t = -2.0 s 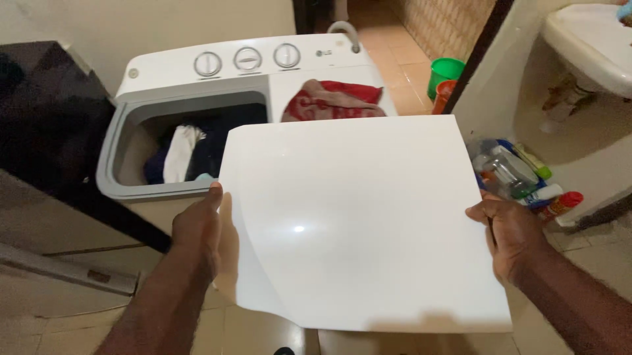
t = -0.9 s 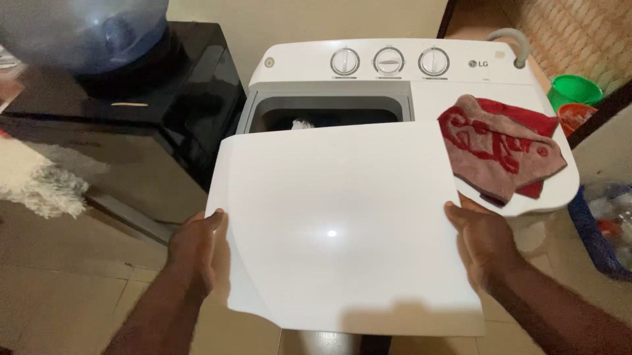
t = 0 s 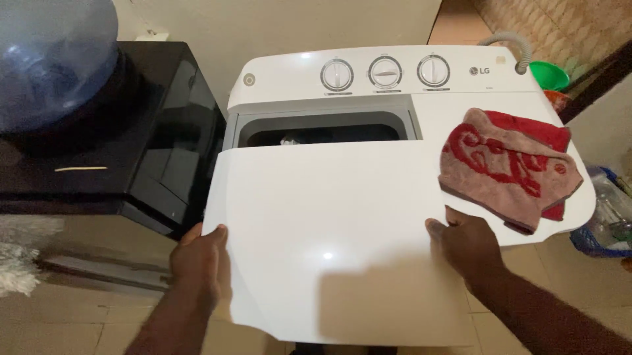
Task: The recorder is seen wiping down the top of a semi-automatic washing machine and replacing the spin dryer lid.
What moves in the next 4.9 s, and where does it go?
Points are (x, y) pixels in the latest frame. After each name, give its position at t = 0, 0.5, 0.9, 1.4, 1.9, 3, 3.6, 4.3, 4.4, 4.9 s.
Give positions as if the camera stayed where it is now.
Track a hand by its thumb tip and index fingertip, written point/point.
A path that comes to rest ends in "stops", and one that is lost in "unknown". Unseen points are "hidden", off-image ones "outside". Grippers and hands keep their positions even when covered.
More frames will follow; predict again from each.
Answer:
white washing machine lid: (330, 237) (320, 216) (321, 199) (318, 196) (323, 198) (328, 199) (323, 184) (326, 176) (324, 178) (327, 171)
left hand: (220, 227)/(204, 227) (232, 220)/(199, 214) (239, 203)/(207, 198) (232, 196)/(207, 190) (230, 209)/(205, 198) (231, 204)/(204, 197) (234, 193)/(210, 179) (240, 241)/(230, 241) (244, 238)/(232, 234) (243, 188)/(208, 183)
right hand: (429, 220)/(433, 223) (416, 213)/(430, 213) (406, 213)/(424, 197) (414, 240)/(436, 205) (438, 235)/(459, 209) (454, 281)/(469, 267) (442, 265)/(454, 260) (452, 258)/(445, 262) (452, 254)/(451, 258) (460, 246)/(498, 242)

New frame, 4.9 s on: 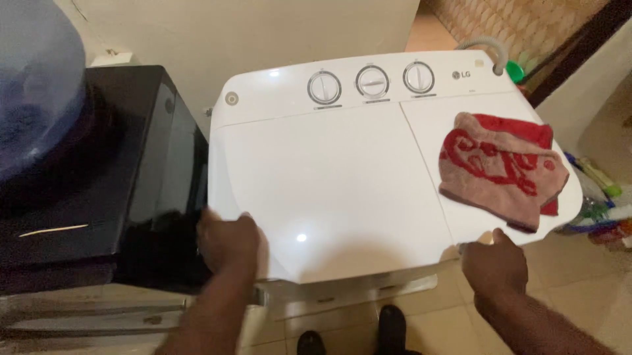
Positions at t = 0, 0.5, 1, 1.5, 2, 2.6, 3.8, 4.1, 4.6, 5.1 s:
red Coca-Cola towel: (502, 169) (500, 162) (488, 140) (412, 116) (445, 109) (377, 161) (260, 130) (259, 105) (261, 96) (238, 118)
left hand: (241, 222)/(200, 220) (241, 184)/(219, 188) (261, 182)/(222, 186) (303, 183)/(255, 178) (315, 186)/(267, 179) (357, 170)/(341, 138) (267, 158)/(248, 134) (268, 123)/(251, 104) (270, 128)/(254, 103) (238, 155)/(216, 135)
right hand: (466, 249)/(500, 240) (474, 203)/(480, 193) (438, 190)/(438, 153) (369, 130)/(362, 126) (398, 136)/(401, 124) (341, 227)/(343, 197) (275, 193)/(266, 147) (267, 145)/(258, 108) (267, 129)/(262, 100) (242, 159)/(230, 132)

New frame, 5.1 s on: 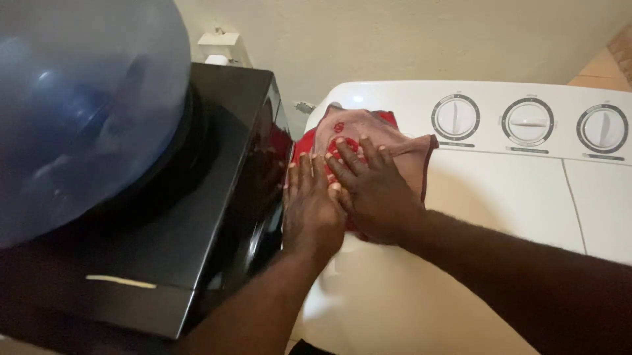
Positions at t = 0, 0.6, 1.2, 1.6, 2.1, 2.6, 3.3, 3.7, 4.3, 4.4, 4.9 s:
red Coca-Cola towel: (361, 166) (353, 199) (396, 266) (438, 311) (546, 292) (583, 193) outside outside outside outside (524, 354)
left hand: (334, 189)/(314, 156) (333, 214)/(305, 182) (381, 321)/(359, 262) outside/(412, 319) (536, 341)/(512, 274) (582, 232)/(548, 182) outside outside outside outside/(534, 352) outside/(467, 329)
right hand: (338, 196)/(332, 158) (344, 238)/(336, 202) (399, 323)/(395, 271) outside/(445, 336) (545, 354)/(557, 299) (592, 237)/(589, 197) outside outside outside outside outside

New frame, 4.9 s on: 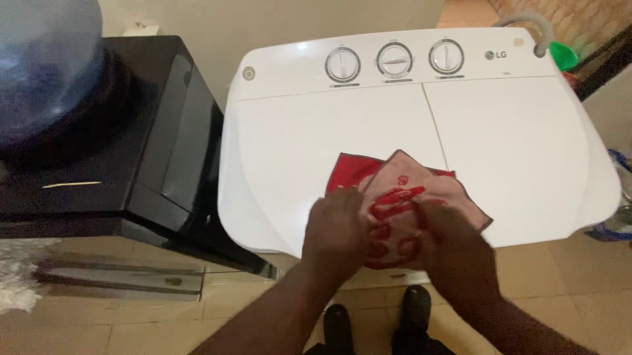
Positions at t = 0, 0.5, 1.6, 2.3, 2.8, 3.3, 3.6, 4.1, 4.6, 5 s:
red Coca-Cola towel: (399, 207) (395, 211) (385, 136) (386, 147) (395, 162) (393, 165) (390, 165) (390, 165) (396, 163) (395, 163)
left hand: (364, 219)/(359, 199) (373, 200)/(345, 203) (335, 107)/(321, 108) (360, 146)/(354, 152) (346, 172)/(337, 187) (336, 154)/(335, 160) (343, 127)/(349, 125) (355, 136)/(369, 141) (356, 136)/(338, 117) (348, 119)/(341, 117)
right hand: (413, 242)/(413, 221) (438, 211)/(456, 171) (433, 192)/(414, 173) (421, 164)/(419, 147) (454, 95)/(456, 78) (461, 147)/(451, 147) (443, 160)/(440, 166) (438, 153)/(436, 159) (456, 145)/(453, 121) (460, 127)/(459, 119)

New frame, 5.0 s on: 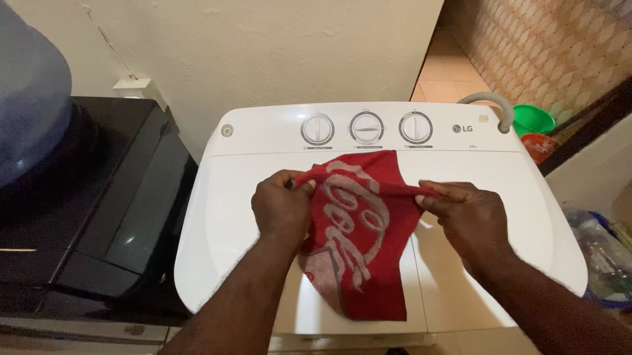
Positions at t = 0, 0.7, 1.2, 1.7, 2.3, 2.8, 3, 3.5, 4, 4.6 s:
red Coca-Cola towel: (359, 232) (367, 226) (377, 230) (392, 232) (387, 232) (395, 221) (398, 219) (394, 214) (384, 213) (386, 223)
left hand: (314, 185)/(309, 182) (315, 151)/(327, 157) (317, 158)/(331, 166) (350, 184)/(353, 197) (343, 205)/(356, 207) (358, 205)/(330, 178) (352, 211)/(346, 178) (346, 201)/(338, 166) (343, 200)/(334, 202) (347, 193)/(335, 180)
right hand: (422, 201)/(422, 192) (427, 203)/(427, 183) (432, 207)/(419, 190) (444, 196)/(435, 178) (443, 204)/(446, 187) (449, 193)/(445, 169) (442, 203)/(443, 162) (443, 204)/(443, 169) (438, 207)/(437, 196) (416, 218)/(418, 193)

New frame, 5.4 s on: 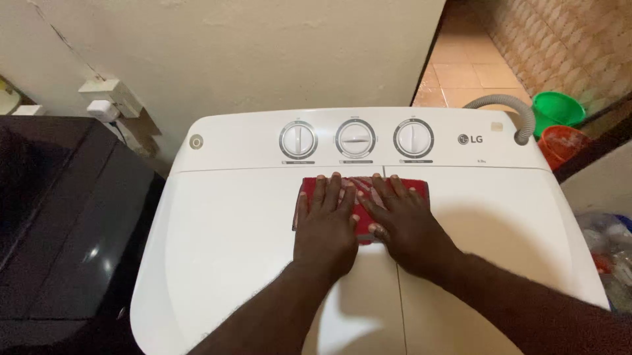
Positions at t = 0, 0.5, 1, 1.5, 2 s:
red Coca-Cola towel: (362, 207) (305, 212) (208, 273) (209, 285) (209, 285)
left hand: (355, 217)/(350, 184) (284, 227)/(280, 190) (186, 297)/(183, 245) (275, 254)/(306, 244) (312, 274)/(398, 251)
right hand: (373, 232)/(364, 194) (312, 236)/(296, 197) (217, 340)/(209, 281) (381, 269)/(362, 251) outside/(575, 271)

